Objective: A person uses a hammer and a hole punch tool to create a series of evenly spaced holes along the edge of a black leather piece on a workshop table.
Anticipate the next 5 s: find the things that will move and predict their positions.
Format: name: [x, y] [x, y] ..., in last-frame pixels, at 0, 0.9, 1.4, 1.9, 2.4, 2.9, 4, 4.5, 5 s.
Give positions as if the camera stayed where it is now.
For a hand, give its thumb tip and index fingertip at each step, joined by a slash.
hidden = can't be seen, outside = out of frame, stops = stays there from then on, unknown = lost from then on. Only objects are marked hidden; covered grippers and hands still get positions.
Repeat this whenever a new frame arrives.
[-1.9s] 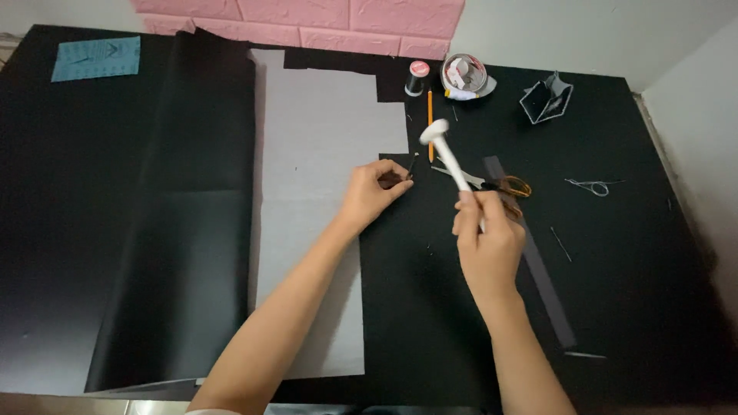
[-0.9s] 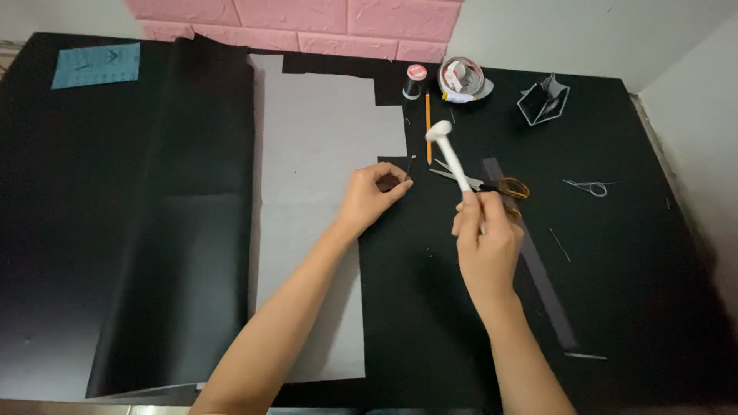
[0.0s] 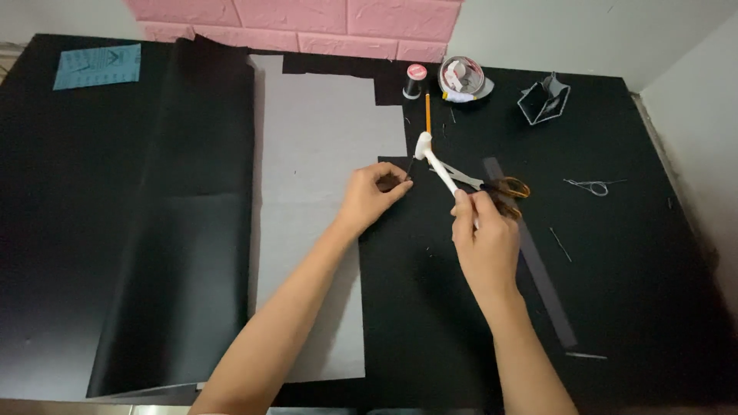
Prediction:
small white hammer: [442, 172] [474, 175] [449, 192] [449, 178] stops
metal hole punch: [411, 169] [405, 165] [402, 164] [406, 172] [440, 171] [432, 173] [429, 174] [430, 177] [420, 170]
left hand: [409, 185]/[406, 178] [407, 171]/[405, 166] [403, 168]/[403, 164] [396, 181]/[405, 167] [400, 186]/[403, 175] [399, 191]/[397, 176] [400, 193]/[410, 183] [404, 196]/[409, 188] [420, 181]/[419, 169]
right hand: [458, 194]/[453, 218] [485, 187]/[488, 198] [431, 188]/[441, 179] [399, 182]/[407, 189] [429, 172]/[427, 179] [418, 177]/[421, 184] [417, 181]/[418, 188] [416, 183]/[421, 191] [439, 183]/[448, 176]

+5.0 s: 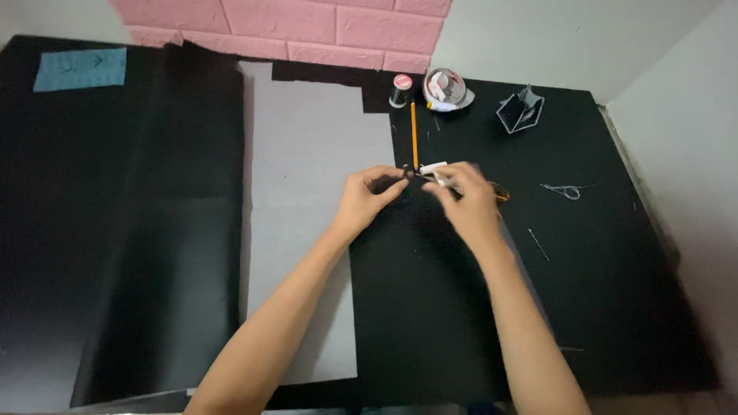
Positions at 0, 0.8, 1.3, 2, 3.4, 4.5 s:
small white hammer: [442, 181] [465, 161] [441, 159] [434, 168] [431, 165] [434, 161]
metal hole punch: [408, 173] [400, 168] [393, 166] stops
small black leather square: [384, 184] [377, 178] [370, 175] stops
left hand: [408, 183]/[407, 172] [400, 186]/[400, 178] [395, 185]/[393, 176] stops
right hand: [426, 184]/[434, 178] [478, 183]/[473, 187] [448, 196]/[440, 201] [449, 195]/[446, 208] [446, 196]/[443, 210] [455, 193]/[445, 204]

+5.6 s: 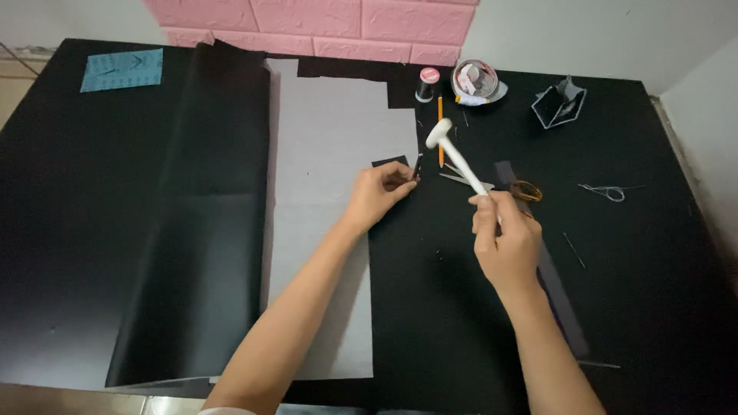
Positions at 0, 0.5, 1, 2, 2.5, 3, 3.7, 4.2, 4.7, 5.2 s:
small white hammer: [460, 163] [459, 161] [455, 165] [462, 157] [468, 157] [449, 171] [454, 163] [464, 157] [469, 155] [475, 179]
right hand: [484, 197]/[473, 207] [475, 197]/[466, 210] [470, 199]/[467, 211] [475, 198]/[470, 209] [480, 197]/[472, 205] [465, 202]/[465, 203] [472, 203]/[465, 211] [481, 197]/[469, 207] [485, 197]/[473, 198] [485, 192]/[490, 197]

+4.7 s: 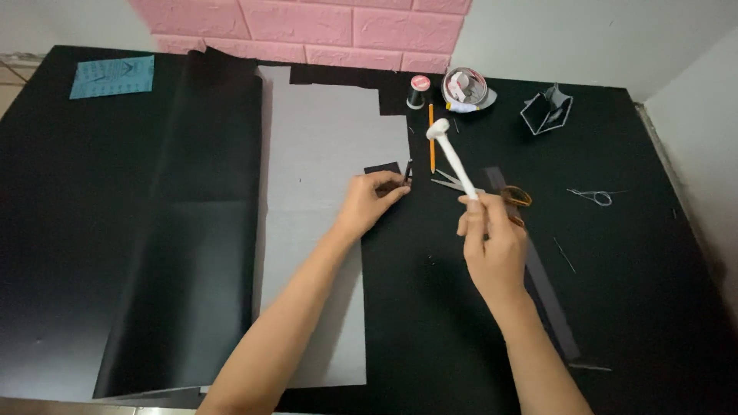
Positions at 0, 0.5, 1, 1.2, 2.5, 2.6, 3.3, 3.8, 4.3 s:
small white hammer: [454, 163] [463, 184] [429, 200] stops
left hand: [409, 188]/[407, 178] [407, 182]/[405, 174] [398, 185]/[403, 178] [392, 184]/[396, 172] [392, 193]/[394, 182] [392, 192]/[394, 183] [392, 192]/[394, 182] [391, 193]/[393, 182] [411, 177]/[412, 170]
right hand: [474, 202]/[463, 203] [475, 196]/[480, 202] [387, 180]/[398, 169] [390, 174]/[402, 177] [400, 176]/[412, 189] [400, 176]/[409, 189] [401, 178]/[410, 187] [398, 179]/[408, 191] [423, 188]/[433, 184]

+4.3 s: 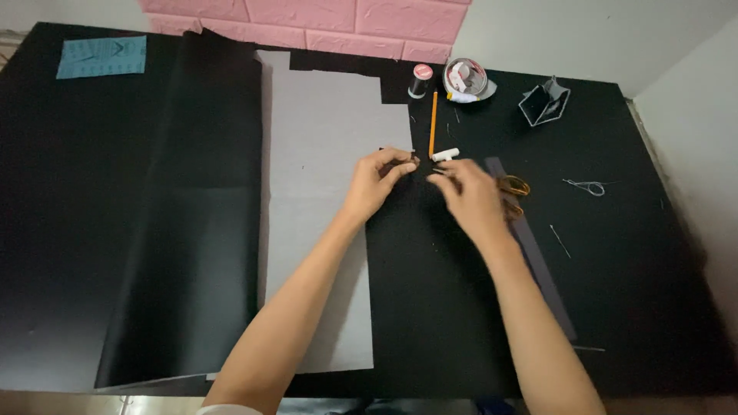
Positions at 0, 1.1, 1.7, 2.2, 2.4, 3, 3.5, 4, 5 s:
small white hammer: [451, 161] [467, 147] [468, 144] [458, 150] [468, 141] [455, 154] [459, 154] stops
right hand: [429, 175]/[439, 172] [465, 182]/[465, 185] [464, 190]/[457, 207] [471, 183]/[464, 205] [484, 182]/[471, 205] [474, 183]/[465, 213] [479, 181]/[465, 212] [485, 179]/[467, 206] [488, 176]/[469, 202]

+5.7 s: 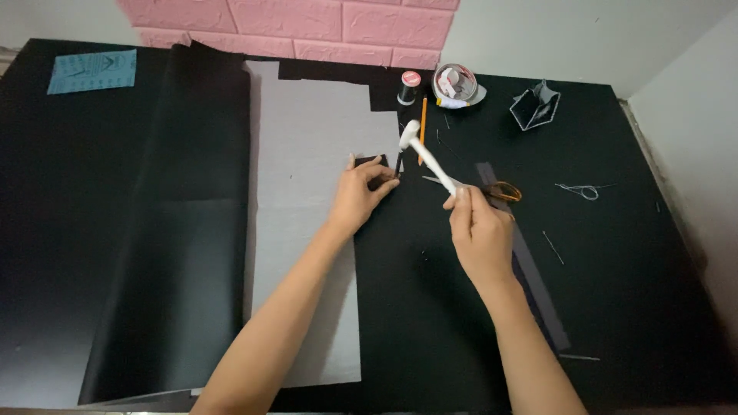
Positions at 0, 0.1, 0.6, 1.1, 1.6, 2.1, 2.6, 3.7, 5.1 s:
small white hammer: [431, 163] [429, 165] [436, 165] [445, 162] [448, 188] [441, 187] [441, 187] [441, 187] hidden
metal hole punch: [399, 163] [398, 164] [400, 165] [402, 165] [419, 190] [416, 191] [431, 189] [459, 168] [472, 179]
small black leather square: [374, 173] [373, 174] [373, 174] [374, 174] [391, 194] [394, 198] [387, 195] [384, 186] [425, 162]
left hand: [399, 180]/[396, 177] [399, 181]/[395, 177] [399, 181]/[395, 175] [399, 183]/[396, 176] [414, 206]/[412, 200] [407, 206]/[411, 198] [397, 201]/[394, 193] [395, 189]/[389, 172] [404, 167]/[404, 166]
right hand: [462, 191]/[448, 213] [461, 190]/[448, 212] [470, 188]/[451, 209] [473, 183]/[464, 206] [467, 194]/[477, 200] [406, 192]/[417, 202] [422, 187]/[418, 199] [457, 162]/[440, 180] [445, 182]/[441, 178]

